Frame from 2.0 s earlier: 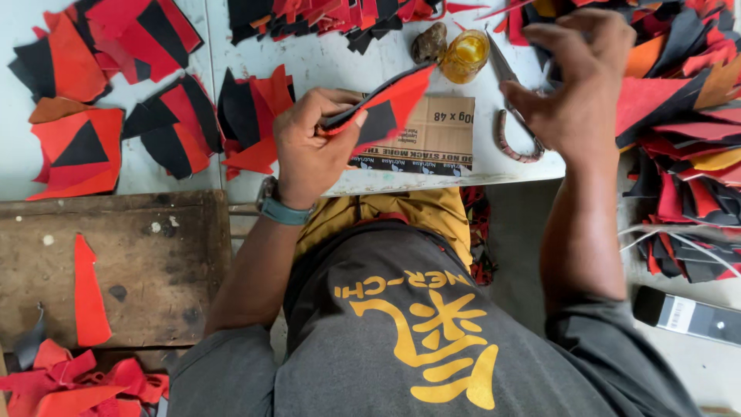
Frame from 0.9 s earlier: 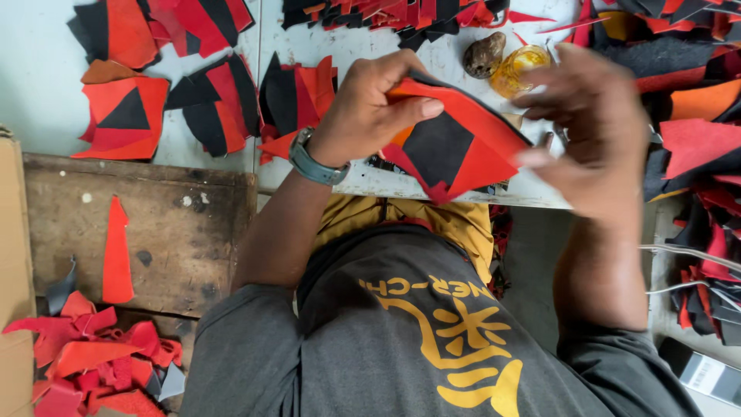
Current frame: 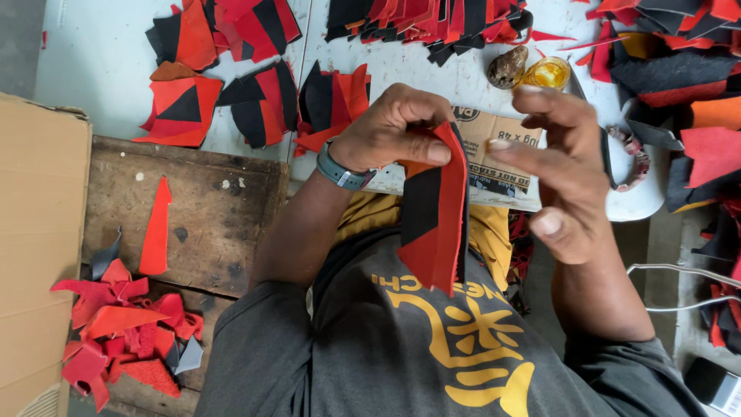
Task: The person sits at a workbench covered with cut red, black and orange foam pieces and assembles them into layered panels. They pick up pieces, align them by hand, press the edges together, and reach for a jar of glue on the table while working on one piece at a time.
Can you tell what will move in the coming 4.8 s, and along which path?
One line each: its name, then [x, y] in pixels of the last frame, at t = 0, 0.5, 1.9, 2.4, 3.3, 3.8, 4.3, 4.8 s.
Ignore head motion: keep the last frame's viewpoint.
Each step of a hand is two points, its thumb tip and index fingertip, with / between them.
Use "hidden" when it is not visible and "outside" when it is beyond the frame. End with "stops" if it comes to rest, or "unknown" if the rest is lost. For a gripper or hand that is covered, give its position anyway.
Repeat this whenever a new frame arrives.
stack of red, black and orange patchwork panels: [435, 211] [433, 219] [438, 205] [444, 201] [454, 172] [482, 109] [423, 88] [431, 81]
left hand: [444, 156]/[451, 145] [448, 173]/[444, 165] [457, 178]/[453, 159] [453, 164]/[452, 153] [450, 136]/[449, 123] [419, 120]/[462, 88] [414, 101]/[414, 66] [429, 88]/[436, 64]
right hand: [532, 215]/[494, 150] [496, 212]/[477, 145] [497, 226]/[480, 165] [483, 221]/[484, 168] [496, 193]/[536, 118] [532, 127]/[602, 54] [554, 112]/[573, 65] [543, 99]/[552, 73]

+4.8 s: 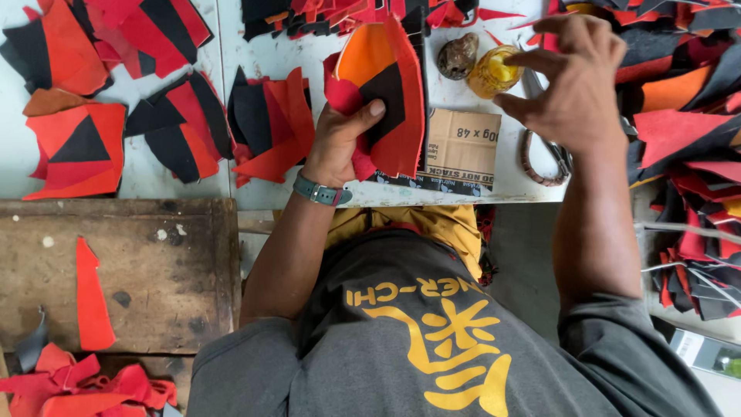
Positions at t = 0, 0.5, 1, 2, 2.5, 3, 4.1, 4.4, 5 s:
stack of red, black and orange patchwork panels: [380, 98] [426, 138] [415, 140] [410, 147] [401, 136] [414, 134] [391, 146] [389, 150] [362, 140]
left hand: [379, 109]/[383, 76] [426, 146]/[425, 90] [415, 149]/[416, 96] [412, 154]/[410, 100] [402, 143]/[396, 93] [399, 154]/[389, 110] [384, 155]/[378, 115] [386, 162]/[383, 117] [367, 150]/[370, 119]
right hand: [502, 102]/[509, 74] [528, 196]/[523, 134] [508, 219]/[508, 166] [489, 231]/[509, 154] [487, 244]/[497, 182] [497, 171]/[566, 106] [491, 255]/[488, 173] [476, 267]/[461, 193] [542, 140]/[553, 110]

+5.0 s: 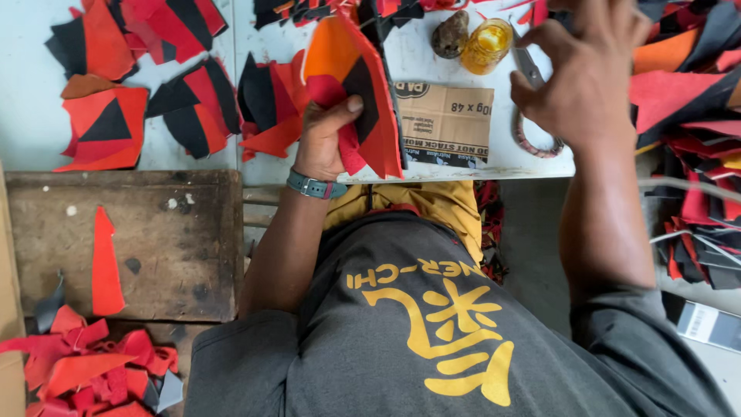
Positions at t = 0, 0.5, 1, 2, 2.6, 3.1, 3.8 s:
stack of red, black and orange patchwork panels: [354, 95] [366, 83] [370, 75] [379, 69] [380, 80] [368, 73] [376, 104]
left hand: [359, 103]/[362, 76] [367, 91]/[370, 68] [371, 87]/[374, 67] [378, 80]/[380, 51] [381, 93]/[388, 68] [370, 88]/[375, 61] [372, 113]/[377, 74]
right hand: [524, 86]/[531, 53] [503, 69]/[498, 49] [504, 77]/[502, 47] [462, 183]/[448, 131] [448, 181]/[444, 115] [446, 229]/[428, 173] [424, 185]/[424, 104]

